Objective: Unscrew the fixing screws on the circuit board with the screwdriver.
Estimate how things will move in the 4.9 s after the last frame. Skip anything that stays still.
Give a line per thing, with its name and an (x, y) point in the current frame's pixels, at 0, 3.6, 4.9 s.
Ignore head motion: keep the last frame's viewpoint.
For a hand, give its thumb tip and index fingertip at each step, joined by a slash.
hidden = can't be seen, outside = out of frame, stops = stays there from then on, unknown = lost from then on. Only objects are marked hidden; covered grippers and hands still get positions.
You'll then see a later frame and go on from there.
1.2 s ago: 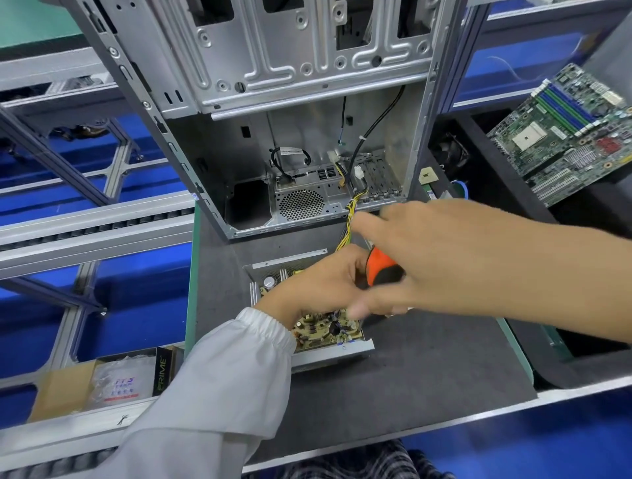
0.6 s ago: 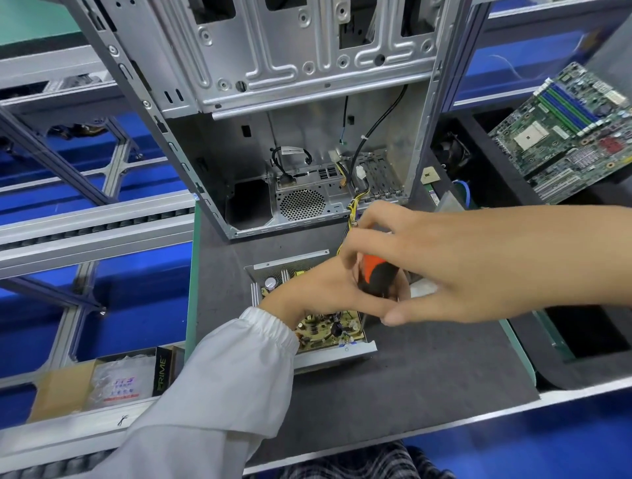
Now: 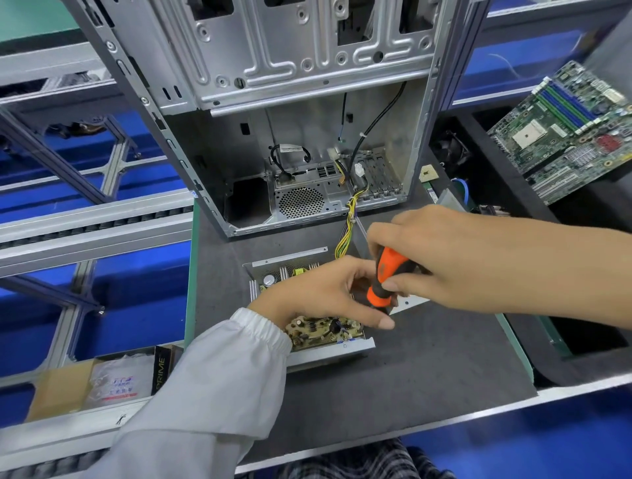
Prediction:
orange and black screwdriver: (386, 278) hidden (224, 302)

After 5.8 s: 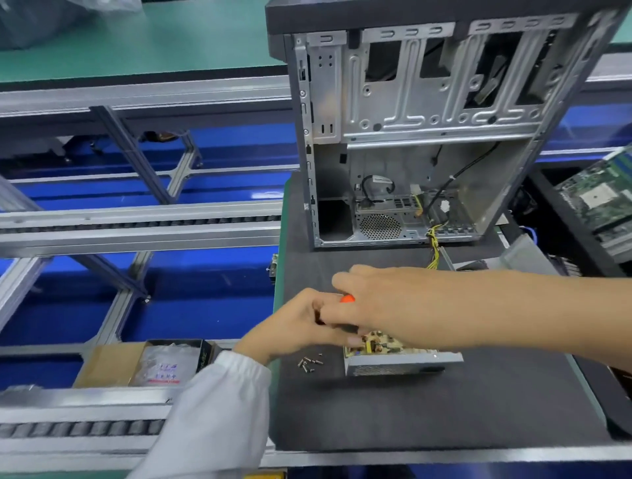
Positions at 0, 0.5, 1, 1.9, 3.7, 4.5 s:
orange and black screwdriver: (348, 304) (349, 308) hidden hidden hidden (364, 315)
left hand: (358, 346)/(361, 339) (379, 338)/(365, 317) (378, 344)/(368, 326) (361, 335)/(341, 330) (356, 333)/(346, 336) (374, 338)/(367, 331)
right hand: (364, 314)/(335, 322) (342, 307)/(352, 292) (335, 309)/(345, 290) (367, 301)/(334, 312) (355, 306)/(333, 308) (370, 321)/(392, 321)

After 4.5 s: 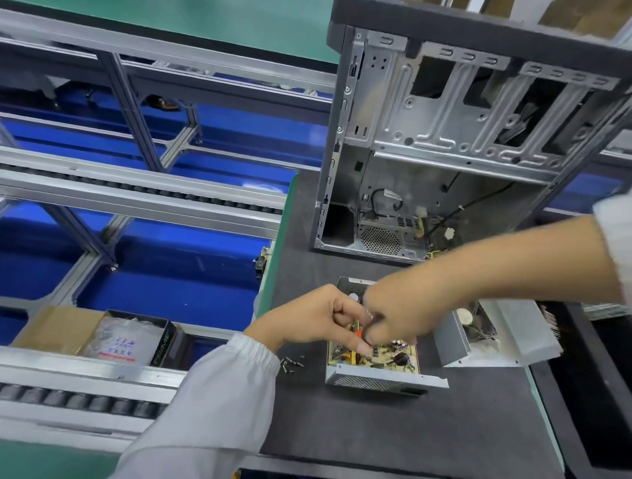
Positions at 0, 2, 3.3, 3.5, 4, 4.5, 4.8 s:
left hand: (369, 349)/(365, 341) (367, 351)/(343, 340) (360, 352)/(356, 326) (361, 348)/(355, 332) (363, 349)/(371, 323) (359, 344)/(376, 319) (362, 340)/(357, 321)
right hand: (370, 332)/(392, 335) (372, 329)/(390, 323) (344, 335)/(351, 303) (413, 328)/(359, 326) (361, 323)/(350, 309) (351, 325)/(343, 298) (365, 354)/(355, 304)

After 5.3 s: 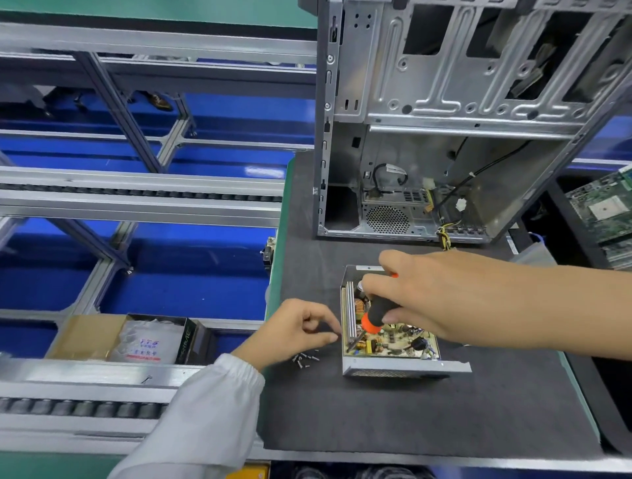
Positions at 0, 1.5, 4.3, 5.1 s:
orange and black screwdriver: (377, 312) (370, 222) (357, 261) (380, 248)
open power supply with circuit board: (395, 331) (395, 331) (395, 331) (412, 312)
left hand: (338, 335)/(341, 332) (340, 285)/(350, 280) (338, 290)/(342, 288) (379, 267)/(374, 268)
right hand: (373, 314)/(371, 290) (364, 221)/(357, 212) (344, 251)/(344, 237) (350, 230)/(383, 213)

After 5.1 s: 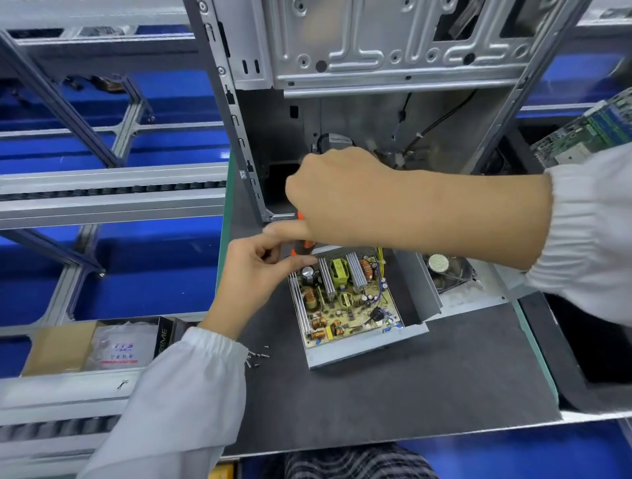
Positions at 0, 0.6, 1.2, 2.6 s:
orange and black screwdriver: (305, 235) (301, 242) (296, 232) (291, 242)
open power supply with circuit board: (355, 298) (354, 299) (330, 323) (328, 328)
left hand: (313, 254)/(304, 256) (302, 286)/(285, 294) (306, 286)/(294, 259) (300, 253)/(292, 250)
right hand: (262, 220)/(301, 195) (271, 212)/(313, 205) (304, 223)/(282, 227) (256, 213)/(287, 194)

